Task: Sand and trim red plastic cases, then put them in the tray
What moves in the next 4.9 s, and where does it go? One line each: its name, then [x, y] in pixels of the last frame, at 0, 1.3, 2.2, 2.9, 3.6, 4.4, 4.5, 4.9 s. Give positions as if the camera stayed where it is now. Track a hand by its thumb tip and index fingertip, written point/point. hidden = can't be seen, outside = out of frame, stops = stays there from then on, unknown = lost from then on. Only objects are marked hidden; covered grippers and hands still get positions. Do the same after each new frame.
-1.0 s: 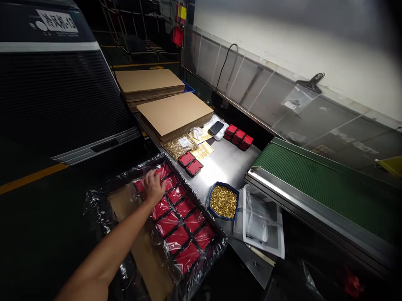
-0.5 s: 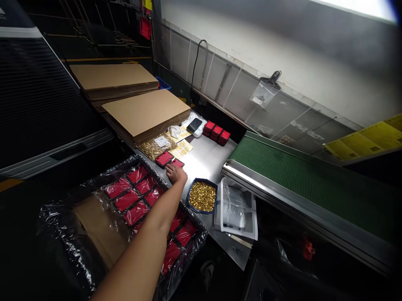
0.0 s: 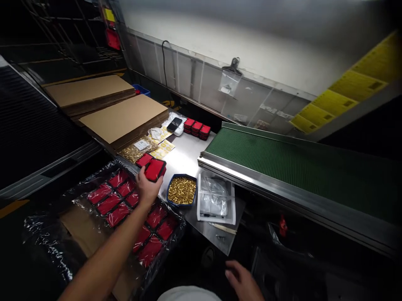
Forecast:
red and black plastic case: [155, 170] [198, 289] [186, 300] outside outside outside outside outside
pale wooden sanding tool: hidden [243, 210] hidden [260, 244] [242, 215] stops
small metal clippers: [221, 237] [221, 237] [221, 237] [221, 237] [221, 237] [221, 237] [223, 240] [231, 264]
left hand: [164, 179]/[147, 170] [176, 279]/[198, 258] [164, 270]/[188, 247] [153, 273]/[192, 277] [160, 286]/[176, 275] outside/[164, 270] outside/[161, 274] outside/[160, 287]
right hand: [225, 265]/[223, 260] [234, 210]/[238, 211] outside [254, 229]/[256, 233] [238, 217]/[239, 218] [224, 242]/[224, 239] [223, 243]/[224, 242] [236, 280]/[238, 258]

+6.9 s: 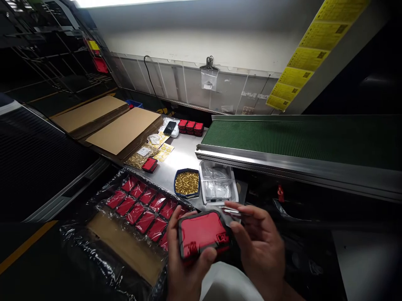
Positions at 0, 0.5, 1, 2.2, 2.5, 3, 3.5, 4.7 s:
red and black plastic case: [203, 236] hidden hidden [203, 248] [209, 260] [202, 261] [199, 242] [230, 243]
small metal clippers: [231, 212] [226, 246] [221, 246] [229, 236] [231, 234] [232, 208] [227, 220] [249, 207]
right hand: [233, 230]/[240, 214] [225, 258]/[233, 243] [224, 257]/[231, 247] outside/[237, 266] [255, 252]/[231, 226] [236, 215]/[238, 204] [232, 228]/[233, 218] [258, 206]/[245, 215]

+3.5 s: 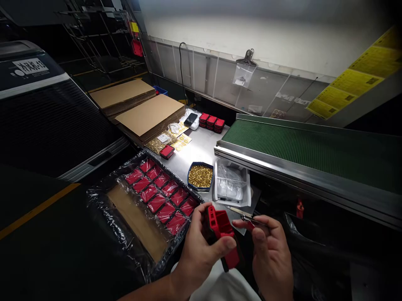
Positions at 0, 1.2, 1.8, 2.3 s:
red and black plastic case: [220, 234] [252, 244] [242, 263] [224, 262]
small metal clippers: [250, 221] [274, 214] [255, 224] [255, 238]
left hand: [234, 237]/[212, 204] [229, 254]/[231, 236] [247, 248]/[253, 237] [215, 241]/[232, 220]
right hand: [257, 230]/[256, 220] [286, 215]/[268, 221] [267, 223]/[255, 219] [256, 234]/[253, 241]

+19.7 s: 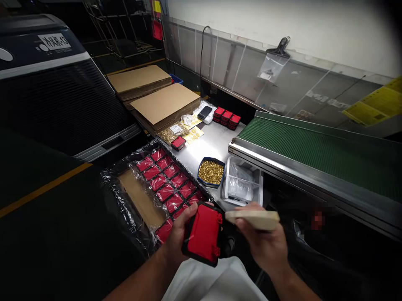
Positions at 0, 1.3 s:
red and black plastic case: [203, 234] [196, 253]
left hand: [197, 204]/[212, 207] [182, 223]/[205, 228]

